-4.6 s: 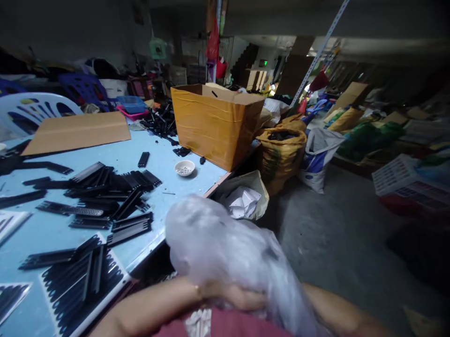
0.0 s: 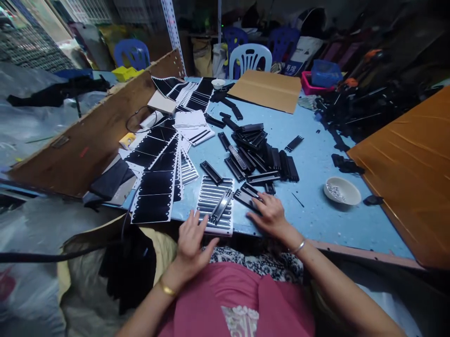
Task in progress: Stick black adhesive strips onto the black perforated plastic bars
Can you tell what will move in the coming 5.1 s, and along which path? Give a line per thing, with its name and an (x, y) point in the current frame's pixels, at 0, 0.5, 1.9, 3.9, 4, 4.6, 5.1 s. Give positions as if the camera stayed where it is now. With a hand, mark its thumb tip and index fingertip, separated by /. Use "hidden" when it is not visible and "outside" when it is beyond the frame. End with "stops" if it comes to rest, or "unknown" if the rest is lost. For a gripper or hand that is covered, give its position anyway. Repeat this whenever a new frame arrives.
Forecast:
partly used sheet of black adhesive strips: (214, 206) (204, 203) (200, 189) stops
black perforated plastic bar: (222, 206) (216, 183) (249, 187) hidden hidden (240, 185) (240, 186)
black perforated plastic bar: (212, 172) (212, 172) (212, 172) (212, 172) (212, 172) (205, 158) (254, 179)
black plastic bar: (231, 123) (231, 123) (221, 113) (236, 102) (245, 108) hidden hidden
left hand: (215, 236)/(210, 216) (216, 196)/(211, 178) (239, 185)/(239, 185) unknown
right hand: (250, 211)/(253, 200) (258, 181)/(258, 174) (226, 123)/(228, 122) (241, 109)/(242, 109) (250, 114)/(251, 115) (209, 159)/(214, 156) (253, 185)/(256, 181)

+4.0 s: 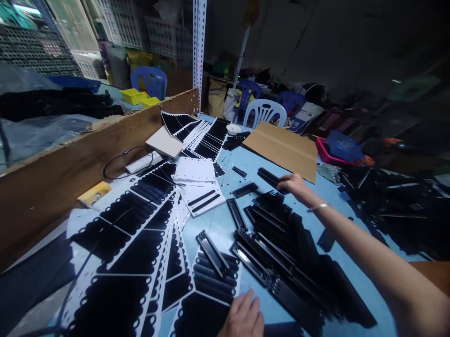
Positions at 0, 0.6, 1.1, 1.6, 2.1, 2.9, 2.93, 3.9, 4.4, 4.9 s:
black perforated plastic bar: (212, 254) (209, 250) (285, 316) outside outside outside outside outside outside outside
black perforated plastic bar: hidden hidden (293, 299) (293, 299) (293, 299) (293, 299) (293, 299) (293, 299) (293, 299) outside
right hand: (276, 188)/(275, 187) (218, 269)/(225, 257) outside outside outside outside outside outside outside outside

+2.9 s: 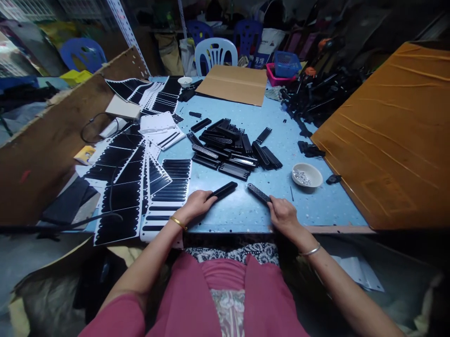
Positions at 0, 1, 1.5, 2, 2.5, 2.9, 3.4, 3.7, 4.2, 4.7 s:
black perforated plastic bar: (222, 191) (231, 192) (232, 202) stops
black perforated plastic bar: (259, 194) (238, 203) (234, 208) stops
black perforated plastic bar: (234, 171) (234, 171) (234, 171) (232, 190) (230, 196) stops
black perforated plastic bar: hidden hidden (238, 162) (238, 162) (239, 166) (230, 183) (229, 191) stops
black perforated plastic bar: hidden hidden (242, 157) (242, 157) (242, 157) (242, 157) (242, 165) (238, 173) (226, 173) (229, 181)
left hand: (215, 197)/(213, 201) (216, 197)/(223, 194) (221, 182)/(223, 174) (222, 184)/(219, 188) (225, 172)/(230, 165) (221, 181)/(220, 184) (219, 178)/(219, 179) (218, 175)/(221, 167) (215, 175)/(217, 170) (214, 185)/(216, 179)
right hand: (269, 204)/(268, 198) (253, 206)/(254, 199) (256, 186)/(253, 182) (244, 190)/(243, 194) (249, 174)/(248, 168) (242, 186)/(240, 189) (251, 176)/(253, 177) (251, 178)/(252, 184) (240, 177)/(240, 174) (246, 174)/(239, 179)

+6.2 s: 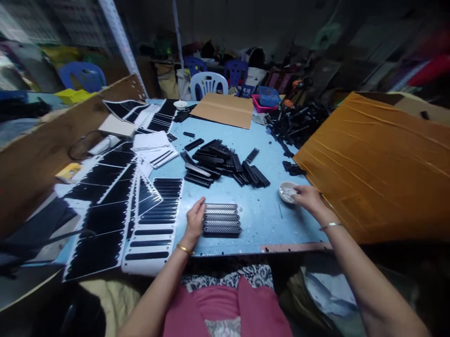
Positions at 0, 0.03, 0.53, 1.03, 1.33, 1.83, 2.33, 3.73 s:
left hand: (203, 205)/(205, 199) (203, 206)/(204, 199) (196, 221)/(194, 211) (197, 222)/(196, 211) (202, 222)/(201, 209) (205, 218)/(207, 206) (217, 213)/(222, 208) (205, 212)/(215, 207)
right hand: (287, 195)/(288, 193) (288, 196)/(290, 194) (285, 196)/(286, 198) (286, 190)/(288, 191) (232, 212)/(233, 212) (227, 210)/(222, 210) (230, 209)/(228, 211) (237, 210)/(227, 203)

